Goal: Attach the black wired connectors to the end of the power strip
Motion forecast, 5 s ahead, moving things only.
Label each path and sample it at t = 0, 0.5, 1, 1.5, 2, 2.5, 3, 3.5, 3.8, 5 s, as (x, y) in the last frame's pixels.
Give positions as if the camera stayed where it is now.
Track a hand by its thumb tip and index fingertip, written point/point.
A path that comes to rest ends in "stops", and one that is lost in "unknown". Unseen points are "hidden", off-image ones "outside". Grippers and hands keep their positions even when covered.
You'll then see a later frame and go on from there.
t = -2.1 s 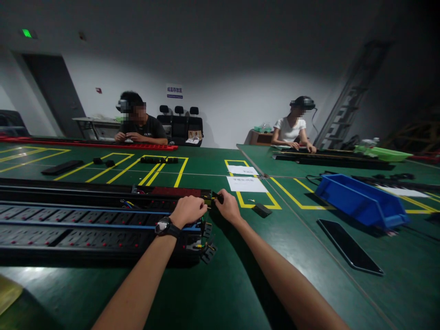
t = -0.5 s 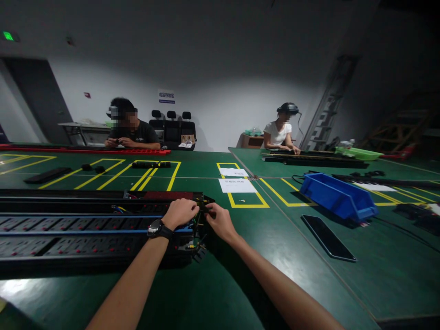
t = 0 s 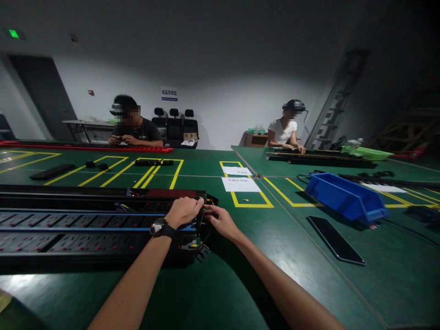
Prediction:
black rectangular connector module: (204, 215) (205, 215) (203, 225) (203, 225) (204, 225) hidden hidden hidden (202, 226) (222, 220)
black multi-prong connector cluster: (202, 254) (202, 254) (205, 248) (235, 216) (240, 212) stops
right hand: (207, 218)/(199, 206) (209, 218)/(202, 207) (211, 244)/(206, 239) (240, 214)/(242, 217) (211, 229)/(211, 231) (212, 252)/(195, 250) (205, 248)/(195, 249) (198, 251)/(188, 249) (210, 224)/(213, 234) (219, 222)/(217, 220)

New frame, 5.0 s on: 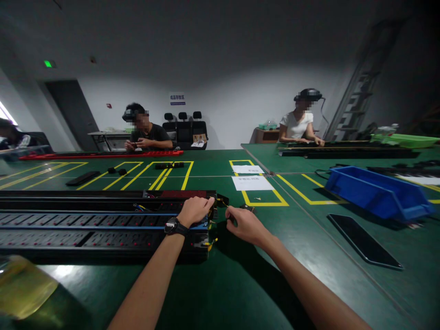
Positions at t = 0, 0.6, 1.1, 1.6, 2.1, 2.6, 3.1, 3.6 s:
black rectangular connector module: (232, 218) (241, 212) (248, 208) stops

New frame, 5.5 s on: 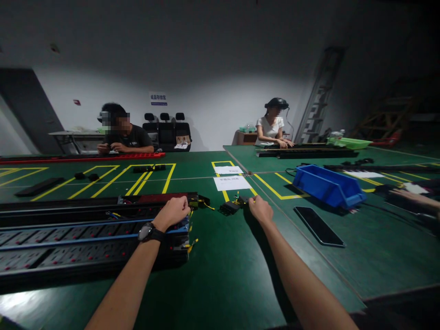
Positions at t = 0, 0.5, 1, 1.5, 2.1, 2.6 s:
small black wired connector: (203, 201) (203, 201) (203, 201) (203, 201) (209, 198) (213, 196)
tiny brass terminal: hidden hidden hidden (250, 194) (242, 220) (242, 220)
left hand: (187, 207)/(187, 209) (210, 220)/(211, 221) (251, 247)/(246, 245) (241, 303)/(213, 285) (241, 299)/(212, 281) (241, 303)/(213, 282)
right hand: (252, 199)/(253, 203) (254, 197)/(253, 200) (254, 198)/(252, 200) (247, 195)/(246, 194) (215, 195)/(216, 197) (204, 206)/(206, 210)

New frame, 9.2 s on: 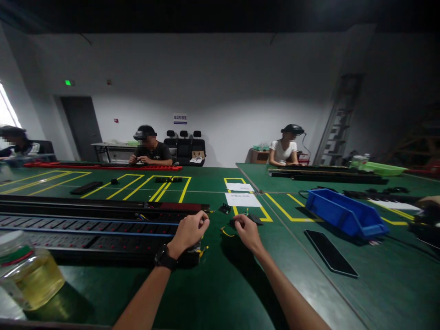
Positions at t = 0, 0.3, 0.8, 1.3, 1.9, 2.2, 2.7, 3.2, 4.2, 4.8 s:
tiny brass terminal: (259, 237) (259, 237) (259, 237) (259, 237) (259, 237) (258, 235) (240, 232) (212, 241) (212, 242) (207, 248)
left hand: (208, 220)/(208, 222) (205, 228)/(205, 230) (205, 232)/(203, 235) (206, 232)/(203, 236) (205, 232)/(203, 237) (206, 232)/(203, 237) (206, 230)/(203, 235) (212, 243)/(210, 241) (202, 244)/(202, 245) (202, 243)/(201, 248)
right hand: (237, 220)/(233, 219) (239, 226)/(234, 225) (247, 223)/(244, 222) (238, 230)/(233, 228) (259, 219)/(257, 218) (260, 232)/(260, 232) (239, 234)/(239, 236) (211, 242)/(212, 240) (212, 239)/(213, 243) (210, 252)/(209, 249)

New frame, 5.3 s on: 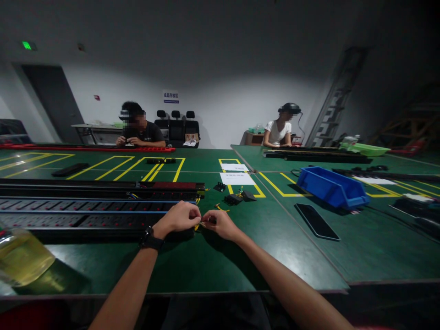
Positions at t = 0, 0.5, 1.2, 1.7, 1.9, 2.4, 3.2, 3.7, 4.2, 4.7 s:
black rectangular connector module: (232, 200) (232, 200) (232, 200) (232, 200) (232, 200) (232, 200) (230, 202) (227, 203) (232, 198) (213, 223)
right hand: (201, 225)/(202, 224) (202, 223)/(202, 224) (227, 201)/(225, 202) (254, 198)/(251, 194) (250, 201)/(247, 193) (230, 205)/(228, 199) (234, 206)/(234, 207) (232, 203)/(231, 204) (231, 197)/(233, 200) (216, 221)/(219, 221)

